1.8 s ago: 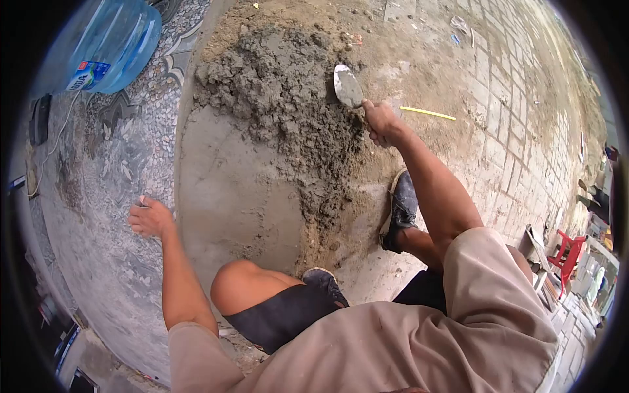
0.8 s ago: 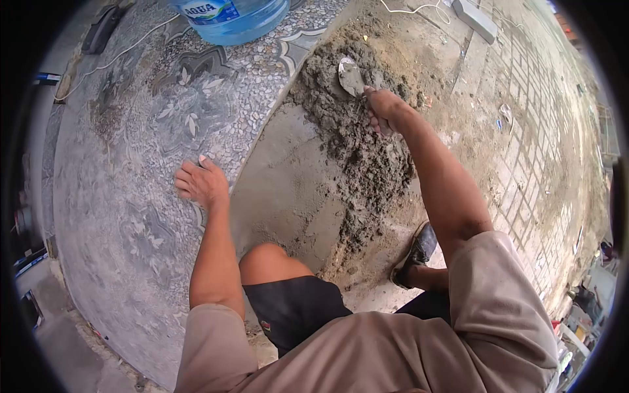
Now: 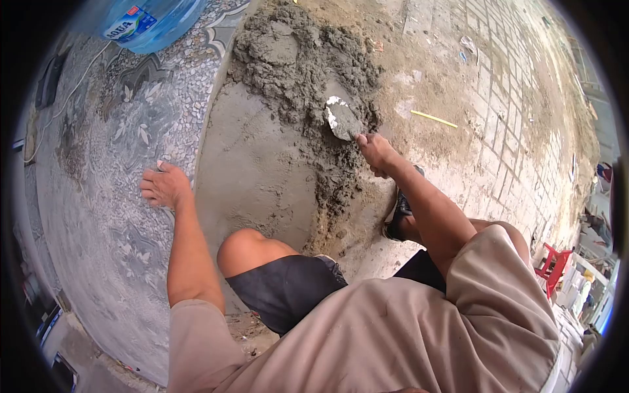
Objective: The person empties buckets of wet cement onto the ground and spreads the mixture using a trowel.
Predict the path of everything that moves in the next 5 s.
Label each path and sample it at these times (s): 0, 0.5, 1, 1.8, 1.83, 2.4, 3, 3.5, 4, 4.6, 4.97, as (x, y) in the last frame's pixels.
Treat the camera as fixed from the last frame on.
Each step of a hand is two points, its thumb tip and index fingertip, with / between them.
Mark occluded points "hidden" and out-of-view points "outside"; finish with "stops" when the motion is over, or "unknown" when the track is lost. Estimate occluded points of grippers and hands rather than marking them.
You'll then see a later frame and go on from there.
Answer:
metal trowel: (344, 122) (367, 124) (345, 162) (309, 94) (307, 95) (273, 46) (259, 91) (296, 29) (292, 24) (256, 54) (250, 92)
right hand: (360, 132)/(367, 155) (373, 140)/(372, 159) (356, 185)/(366, 190) (324, 113)/(336, 134) (320, 114)/(330, 136) (292, 59)/(309, 63) (284, 102)/(305, 109) (309, 41)/(324, 47) (306, 31)/(304, 47) (275, 54)/(292, 62) (274, 100)/(292, 105)

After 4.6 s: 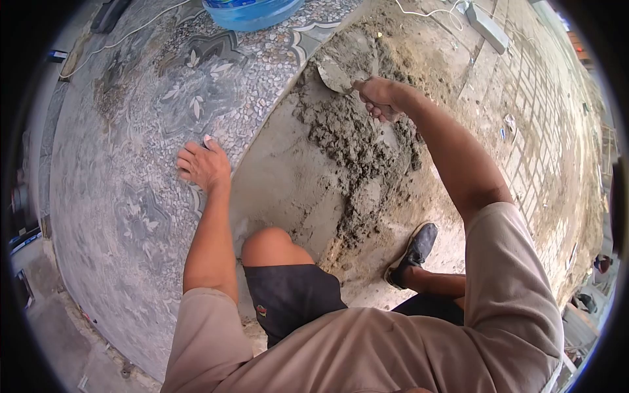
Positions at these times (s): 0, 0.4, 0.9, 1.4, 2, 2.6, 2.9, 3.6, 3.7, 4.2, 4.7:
metal trowel: (337, 78) (321, 113) (321, 98) (341, 118) (310, 110) (299, 98) (307, 104) (355, 219) (364, 221) (412, 142) (427, 167)
right hand: (354, 85)/(367, 100) (341, 128)/(354, 139) (339, 110)/(354, 129) (357, 133)/(361, 152) (324, 130)/(317, 147) (322, 108)/(309, 123) (330, 114)/(334, 135) (371, 237)/(377, 238) (376, 240)/(383, 240) (415, 159)/(417, 169) (426, 183)/(419, 200)

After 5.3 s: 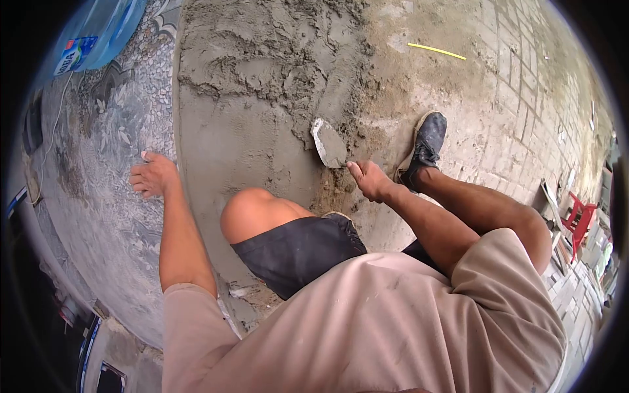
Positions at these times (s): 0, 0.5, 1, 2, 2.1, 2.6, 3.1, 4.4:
metal trowel: (330, 145) (295, 82) (286, 11) (239, 65) (216, 40) (261, 53) (222, 83) outside
right hand: (349, 163)/(358, 176) (315, 101)/(319, 122) (312, 24)/(328, 22) (273, 79)/(283, 73) (254, 62)/(262, 55) (279, 75)/(282, 84) (241, 82)/(261, 96) outside

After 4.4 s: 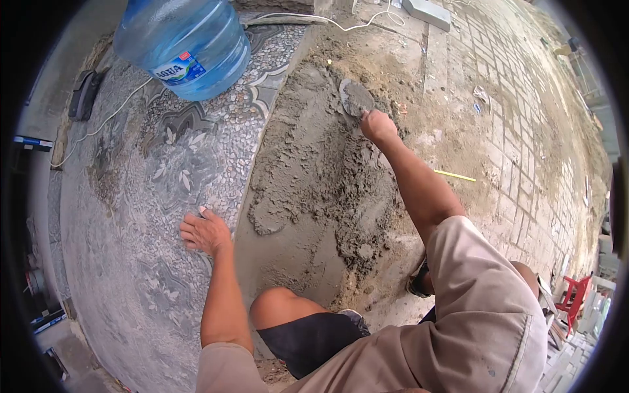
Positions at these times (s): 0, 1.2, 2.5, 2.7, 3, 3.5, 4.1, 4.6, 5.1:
metal trowel: (357, 99) (409, 132) (388, 232) (401, 235) (357, 265) (325, 272) (364, 174) (304, 219) (287, 163)
right hand: (365, 113)/(371, 123) (411, 141)/(406, 155) (390, 258)/(396, 261) (398, 264)/(397, 265) (366, 284)/(362, 296) (347, 282)/(354, 283) (377, 186)/(378, 204) (317, 224)/(325, 218) (308, 171)/(321, 171)

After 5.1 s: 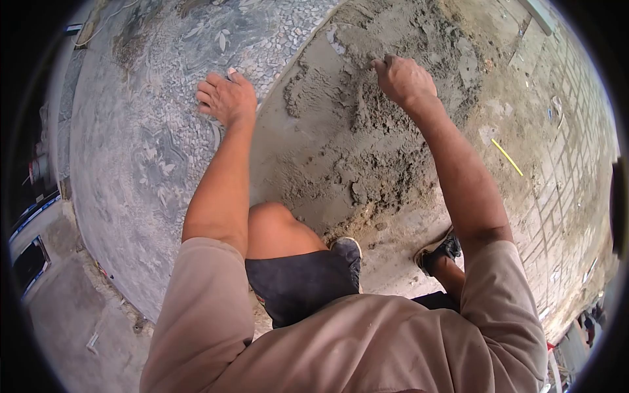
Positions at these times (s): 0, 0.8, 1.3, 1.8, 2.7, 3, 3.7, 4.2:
metal trowel: (354, 47) (368, 93) (448, 74) (454, 111) (402, 166) (382, 171) (450, 48) (412, 7)
right hand: (377, 63)/(389, 73) (391, 111)/(394, 125) (451, 98)/(457, 107) (465, 126)/(470, 145) (415, 187)/(412, 195) (404, 187)/(411, 188) (445, 63)/(440, 81) (428, 24)/(436, 33)

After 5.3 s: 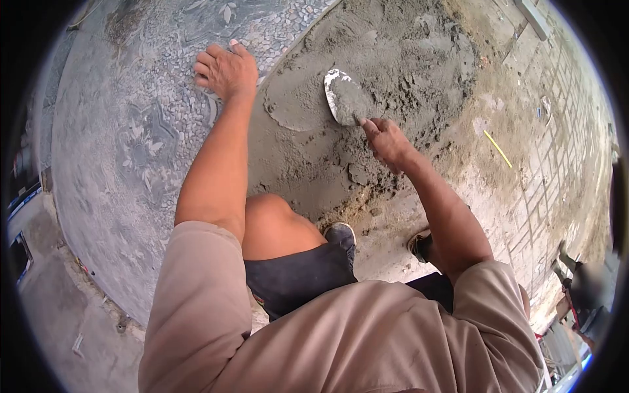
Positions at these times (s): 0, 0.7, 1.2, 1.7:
metal trowel: (347, 99) (369, 175) (460, 64) (405, 154)
left hand: (236, 45)/(215, 53) (237, 44)/(211, 49) (235, 41)/(208, 51) (234, 42)/(199, 54)
right hand: (363, 127)/(368, 137) (389, 189)/(395, 190) (467, 80)/(468, 94) (415, 173)/(417, 184)

